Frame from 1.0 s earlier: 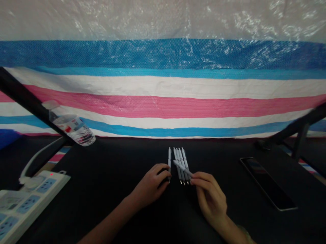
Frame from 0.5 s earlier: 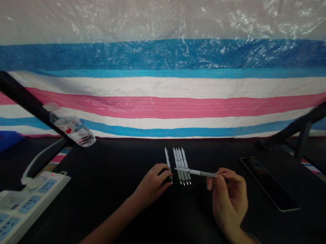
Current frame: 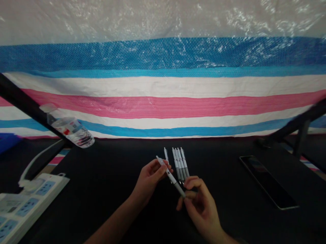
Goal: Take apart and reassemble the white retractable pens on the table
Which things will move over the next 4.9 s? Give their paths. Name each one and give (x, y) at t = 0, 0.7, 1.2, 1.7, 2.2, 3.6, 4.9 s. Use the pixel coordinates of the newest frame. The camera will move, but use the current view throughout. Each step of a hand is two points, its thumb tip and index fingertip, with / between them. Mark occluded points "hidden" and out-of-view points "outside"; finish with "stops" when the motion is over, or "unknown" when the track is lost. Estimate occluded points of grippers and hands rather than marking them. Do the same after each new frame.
white retractable pen with grey grip: (172, 178) (168, 180) (169, 180) (168, 181) (168, 181) stops
right hand: (186, 196)/(188, 190) (175, 193)/(172, 208) (175, 192)/(172, 209) (174, 191)/(165, 202) (171, 197)/(166, 203) (171, 204)/(173, 207) (170, 209)/(178, 208)

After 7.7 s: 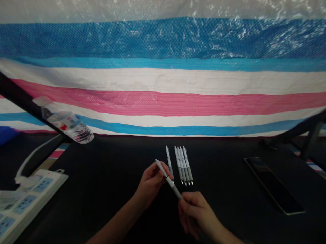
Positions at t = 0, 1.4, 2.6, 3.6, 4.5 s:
white retractable pen with grey grip: (170, 180) (167, 180) (167, 164) stops
white retractable pen with grey grip: (178, 165) (178, 165) (178, 165) (195, 169) (168, 180)
left hand: (167, 171)/(167, 172) (167, 166)/(161, 156) (167, 166)/(168, 154) (171, 179)/(172, 166) (165, 169)/(166, 168)
right hand: (177, 196)/(179, 215) (177, 198)/(174, 206) (187, 189)/(174, 180) (223, 178)/(227, 180) (178, 195)/(172, 214)

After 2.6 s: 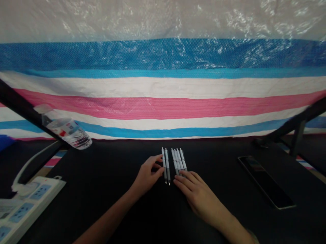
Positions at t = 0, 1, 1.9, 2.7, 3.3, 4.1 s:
white retractable pen with grey grip: (175, 165) (191, 168) (166, 182) (167, 185) (165, 184) (159, 178)
left hand: (165, 168)/(165, 156) (169, 180)/(170, 168) (163, 170)/(164, 169) (161, 169)/(163, 168) (160, 168)/(161, 167) (154, 163)/(155, 161)
right hand: (185, 190)/(172, 182) (216, 176)/(221, 177) (176, 195)/(170, 215) (176, 195)/(172, 208) (173, 202)/(171, 206) (171, 221)/(175, 214)

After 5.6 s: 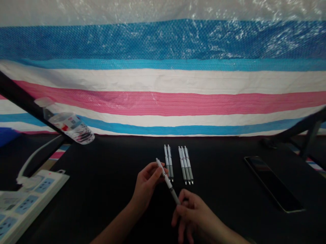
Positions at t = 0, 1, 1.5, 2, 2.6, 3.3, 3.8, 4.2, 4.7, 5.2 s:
white retractable pen with grey grip: (169, 182) (168, 181) (168, 179) (166, 182) (166, 183) (166, 182) (164, 163) stops
white retractable pen with grey grip: (182, 165) (182, 165) (182, 165) (182, 165) (182, 165) (182, 165) (182, 165) (182, 165) (183, 169) (176, 184)
left hand: (163, 167)/(164, 165) (163, 167)/(163, 165) (163, 168)/(164, 167) (164, 169)/(164, 161) (164, 167)/(160, 160) (163, 162)/(157, 156) (167, 151)/(164, 144) (164, 174)/(161, 164) (159, 177)/(158, 168) (164, 178)/(161, 170)
right hand: (174, 203)/(177, 205) (175, 201)/(175, 208) (174, 200)/(180, 209) (174, 200)/(170, 210) (175, 201)/(171, 203) (177, 203)/(172, 201) (179, 199)/(174, 200) (185, 189)/(176, 181) (185, 188)/(181, 189) (194, 183)/(200, 191)

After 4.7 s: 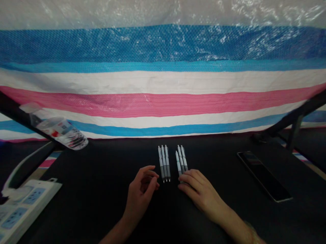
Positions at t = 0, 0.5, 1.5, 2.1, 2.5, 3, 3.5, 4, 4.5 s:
white retractable pen with grey grip: (179, 168) (172, 184) (165, 189) (164, 191) (163, 189) (162, 186) (162, 185) (160, 184) (147, 173)
left hand: (156, 178)/(155, 169) (160, 179)/(158, 171) (161, 178)/(162, 178) (157, 173)/(158, 173) (156, 173)/(158, 172) (155, 171)/(157, 170) (155, 171)/(156, 170) (153, 170)/(155, 169) (139, 162)/(140, 161)
right hand: (182, 187)/(177, 188) (190, 181)/(196, 189) (172, 201)/(171, 221) (171, 199)/(171, 214) (173, 203)/(168, 212) (173, 198)/(169, 212) (173, 200)/(170, 208) (171, 205)/(174, 211) (172, 214)/(176, 213)

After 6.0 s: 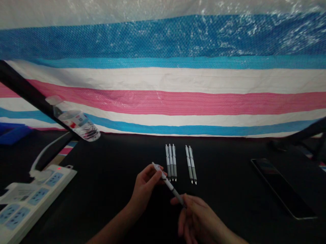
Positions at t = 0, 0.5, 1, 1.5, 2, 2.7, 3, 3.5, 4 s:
white retractable pen with grey grip: (169, 184) (169, 183) (170, 183) (166, 185) (164, 182) (164, 183) (163, 182) (165, 177) (165, 161)
left hand: (162, 170)/(163, 170) (162, 171)/(162, 170) (164, 170)/(165, 169) (165, 170)/(159, 162) (164, 168)/(157, 158) (161, 165)/(156, 160) (161, 165)/(155, 158) (162, 160)/(157, 153) (165, 152)/(164, 143)
right hand: (181, 193)/(175, 208) (181, 195)/(180, 210) (181, 195)/(177, 215) (178, 198)/(173, 206) (179, 197)/(174, 205) (179, 198)/(173, 204) (179, 199)/(173, 204) (179, 201)/(173, 206) (178, 202)/(173, 205)

